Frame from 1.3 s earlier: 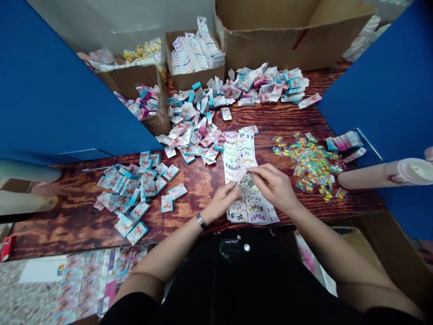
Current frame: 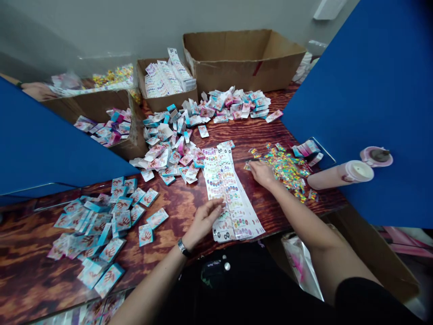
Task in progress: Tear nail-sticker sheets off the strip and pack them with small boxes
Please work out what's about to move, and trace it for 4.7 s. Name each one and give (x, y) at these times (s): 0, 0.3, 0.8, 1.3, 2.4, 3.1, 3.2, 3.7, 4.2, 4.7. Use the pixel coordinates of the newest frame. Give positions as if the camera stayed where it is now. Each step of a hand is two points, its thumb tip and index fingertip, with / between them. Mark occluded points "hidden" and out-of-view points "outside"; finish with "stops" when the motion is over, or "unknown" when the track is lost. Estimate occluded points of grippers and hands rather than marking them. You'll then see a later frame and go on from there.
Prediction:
small pink printed box: hidden hidden hidden (189, 173) (204, 209) (207, 205) (211, 207) (214, 204) (211, 206) (173, 215)
small nail-sticker sheet: (248, 167) (247, 171) (244, 174) (236, 178) hidden hidden hidden hidden hidden hidden
left hand: (223, 206)/(224, 201) (221, 206)/(222, 201) (200, 178)/(196, 167) (198, 176)/(190, 162) (211, 219)/(211, 204) (215, 211)/(210, 192) (217, 213)/(214, 193) (213, 213)/(216, 199) (212, 212)/(209, 190) (177, 220)/(174, 200)
right hand: (252, 167)/(248, 166) (252, 171)/(249, 169) (246, 173)/(247, 172) (242, 181)/(240, 176) (221, 208)/(211, 207) (222, 212)/(213, 198) (224, 208)/(214, 200) (219, 205)/(216, 197) (218, 206)/(209, 202) (227, 193)/(220, 180)

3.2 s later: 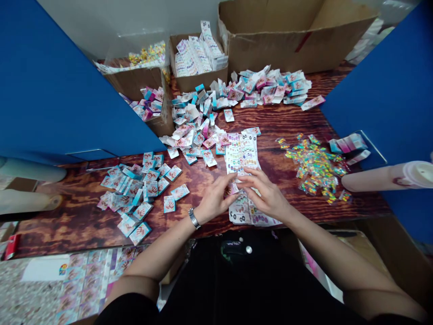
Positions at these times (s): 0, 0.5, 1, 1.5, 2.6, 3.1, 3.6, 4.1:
small pink printed box: (233, 187) (237, 185) (233, 186) (194, 190) (188, 186) stops
small nail-sticker sheet: hidden hidden hidden hidden (241, 188) (240, 188) (280, 152) (264, 172)
left hand: (238, 194)/(237, 174) (233, 194)/(239, 181) (233, 193)/(233, 172) (197, 195)/(196, 178) (244, 191)/(246, 190) (246, 192)/(246, 200) (245, 195)/(246, 191) (242, 194)/(242, 190)
right hand: (247, 190)/(238, 180) (241, 187)/(239, 178) (240, 188)/(232, 182) (248, 179)/(243, 165) (251, 184)/(243, 177) (246, 189)/(241, 181) (284, 149)/(283, 152) (268, 168)/(268, 170)

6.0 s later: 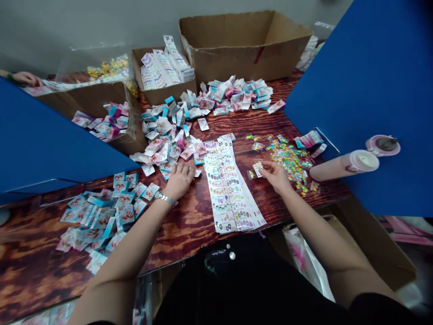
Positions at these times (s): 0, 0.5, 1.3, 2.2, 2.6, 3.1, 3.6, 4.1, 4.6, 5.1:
small blue printed box: (196, 172) (200, 189) (205, 189) (210, 203) (209, 202) (207, 200) (209, 199) (215, 198) (215, 195) (212, 198)
small nail-sticker sheet: (258, 169) (249, 173) (243, 172) (215, 200) hidden hidden hidden hidden hidden hidden
left hand: (191, 176)/(196, 169) (199, 187)/(203, 182) (206, 196)/(203, 183) (217, 208)/(213, 198) (217, 209)/(213, 194) (214, 204)/(212, 189) (216, 204)/(212, 189) (217, 206)/(216, 195) (215, 204)/(217, 192) (213, 203)/(210, 184)
right hand: (257, 169)/(258, 164) (250, 174)/(249, 173) (244, 176)/(247, 175) (221, 205)/(222, 205) (221, 203)/(217, 205) (220, 208)/(210, 203) (220, 203)/(211, 199) (218, 199)/(216, 184) (218, 194)/(218, 185) (215, 196)/(213, 190)

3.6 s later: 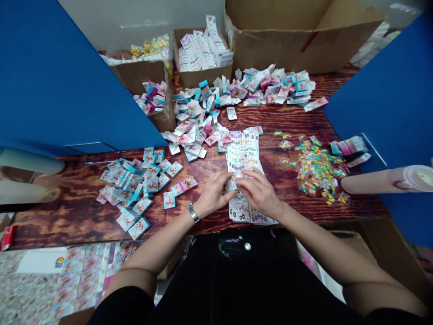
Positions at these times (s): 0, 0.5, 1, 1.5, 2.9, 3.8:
small blue printed box: (232, 183) (238, 183) (238, 181) (235, 183) (199, 173) (199, 173)
right hand: (242, 189)/(234, 184) (241, 185)/(241, 171) (242, 181)/(243, 172) (238, 182)/(236, 176) (253, 177)/(249, 168) (251, 184)/(241, 178)

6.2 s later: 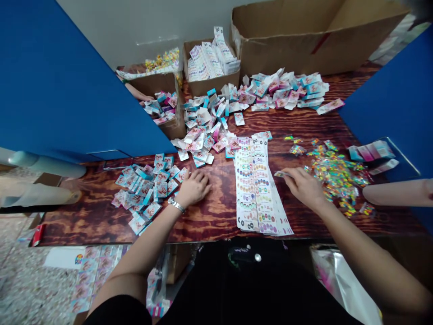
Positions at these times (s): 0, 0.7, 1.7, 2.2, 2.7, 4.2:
small blue printed box: (200, 159) (206, 165) (232, 194) (232, 196) (234, 194) (239, 195)
small nail-sticker sheet: (279, 173) (253, 180) hidden hidden hidden hidden
left hand: (210, 184)/(212, 177) (207, 166)/(206, 162) (244, 206)/(234, 190) (240, 206)/(238, 188) (238, 199)/(242, 183) (240, 201)/(241, 183)
right hand: (285, 177)/(281, 172) (261, 185)/(255, 180) (242, 197)/(239, 197) (242, 200)/(239, 201) (245, 203)/(234, 200) (243, 192)/(243, 189)

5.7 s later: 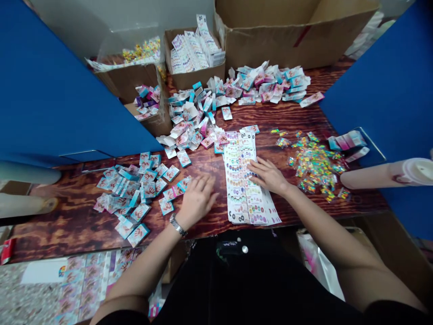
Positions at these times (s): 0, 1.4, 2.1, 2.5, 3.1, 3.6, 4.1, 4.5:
small blue printed box: (183, 158) (183, 158) (183, 158) (183, 158) (183, 158) (183, 158) (188, 157) (218, 169)
small nail-sticker sheet: hidden hidden (264, 165) (276, 148) (272, 171) (271, 174) (269, 176) (252, 172)
left hand: (217, 195)/(217, 180) (244, 197)/(246, 183) (244, 191)/(244, 187) (244, 195)/(243, 191) (240, 199)/(240, 195) (208, 169)/(211, 163) (193, 162)/(187, 155) (212, 178)/(214, 162)
right hand: (251, 178)/(247, 168) (243, 196)/(234, 192) (267, 168)/(264, 168) (279, 149)/(276, 149) (277, 171)/(272, 172) (274, 173)/(269, 170) (272, 177)/(270, 174) (260, 173)/(253, 169)

